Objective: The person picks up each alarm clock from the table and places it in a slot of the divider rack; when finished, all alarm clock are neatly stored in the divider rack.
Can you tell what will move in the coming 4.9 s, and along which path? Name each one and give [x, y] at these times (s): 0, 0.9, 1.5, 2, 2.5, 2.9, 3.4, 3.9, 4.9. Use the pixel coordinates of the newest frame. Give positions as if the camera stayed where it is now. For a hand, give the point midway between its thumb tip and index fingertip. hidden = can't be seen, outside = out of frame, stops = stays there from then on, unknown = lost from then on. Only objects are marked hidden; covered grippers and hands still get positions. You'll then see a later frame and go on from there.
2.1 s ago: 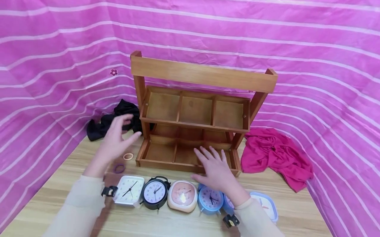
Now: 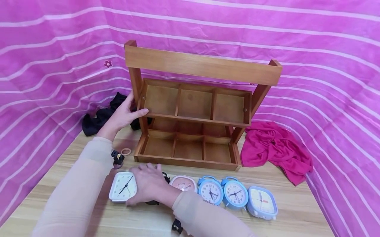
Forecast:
white square alarm clock: [125, 187] [145, 149] [156, 144] [160, 146] stops
black round alarm clock: [154, 191] [154, 191] [154, 191] [154, 191] [154, 191] [154, 191] [154, 191] [155, 189] [174, 153]
right hand: [124, 189] [145, 150] [156, 144] [159, 147] [160, 146] [158, 153] [153, 184] [150, 191] [170, 155]

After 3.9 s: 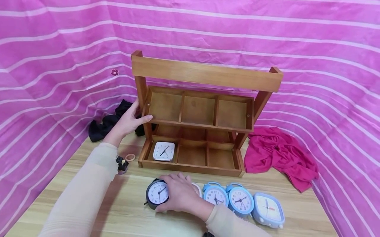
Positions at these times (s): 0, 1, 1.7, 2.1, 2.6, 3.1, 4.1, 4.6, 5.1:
black round alarm clock: [159, 194] [178, 158] [193, 151] [193, 154] stops
pink rounded-square alarm clock: [190, 194] [190, 194] [190, 194] [190, 194] [190, 194] [190, 194] [187, 195] [192, 185] [217, 157]
right hand: [154, 195] [174, 159] [190, 151] [189, 154] [189, 156] [188, 157] [182, 199] [189, 189] [215, 160]

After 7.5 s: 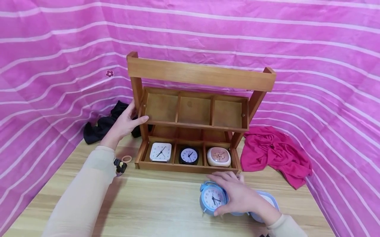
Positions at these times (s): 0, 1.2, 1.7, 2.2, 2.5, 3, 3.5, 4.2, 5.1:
blue twin-bell alarm clock: [213, 198] [196, 158] [166, 109] [157, 105] [158, 107] stops
right hand: [208, 196] [189, 159] [160, 109] [152, 104] [153, 106] [154, 106] [154, 107] [154, 106] [203, 181]

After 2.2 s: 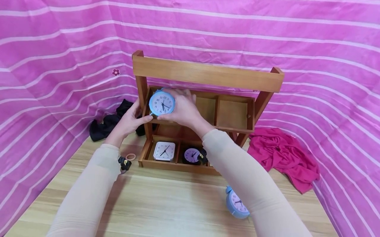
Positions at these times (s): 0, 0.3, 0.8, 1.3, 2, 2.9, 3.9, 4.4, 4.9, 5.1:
blue twin-bell alarm clock: [240, 202] [240, 202] [240, 202] [240, 202] [240, 202] [240, 202] [238, 187] [225, 138] [202, 108] [201, 106]
right hand: [157, 103] [157, 105] [158, 105] [158, 106] [159, 106] [207, 182] [231, 190] [216, 141] [193, 107] [192, 105]

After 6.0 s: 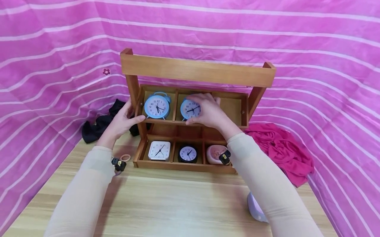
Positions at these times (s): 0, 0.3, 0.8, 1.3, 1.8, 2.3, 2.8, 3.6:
pale blue square alarm clock: [261, 206] [261, 206] [261, 206] [261, 206] [265, 206] [263, 197] [258, 149] [229, 109]
right hand: [183, 110] [183, 110] [193, 120] [235, 171] [258, 207] [257, 197] [255, 151] [226, 110]

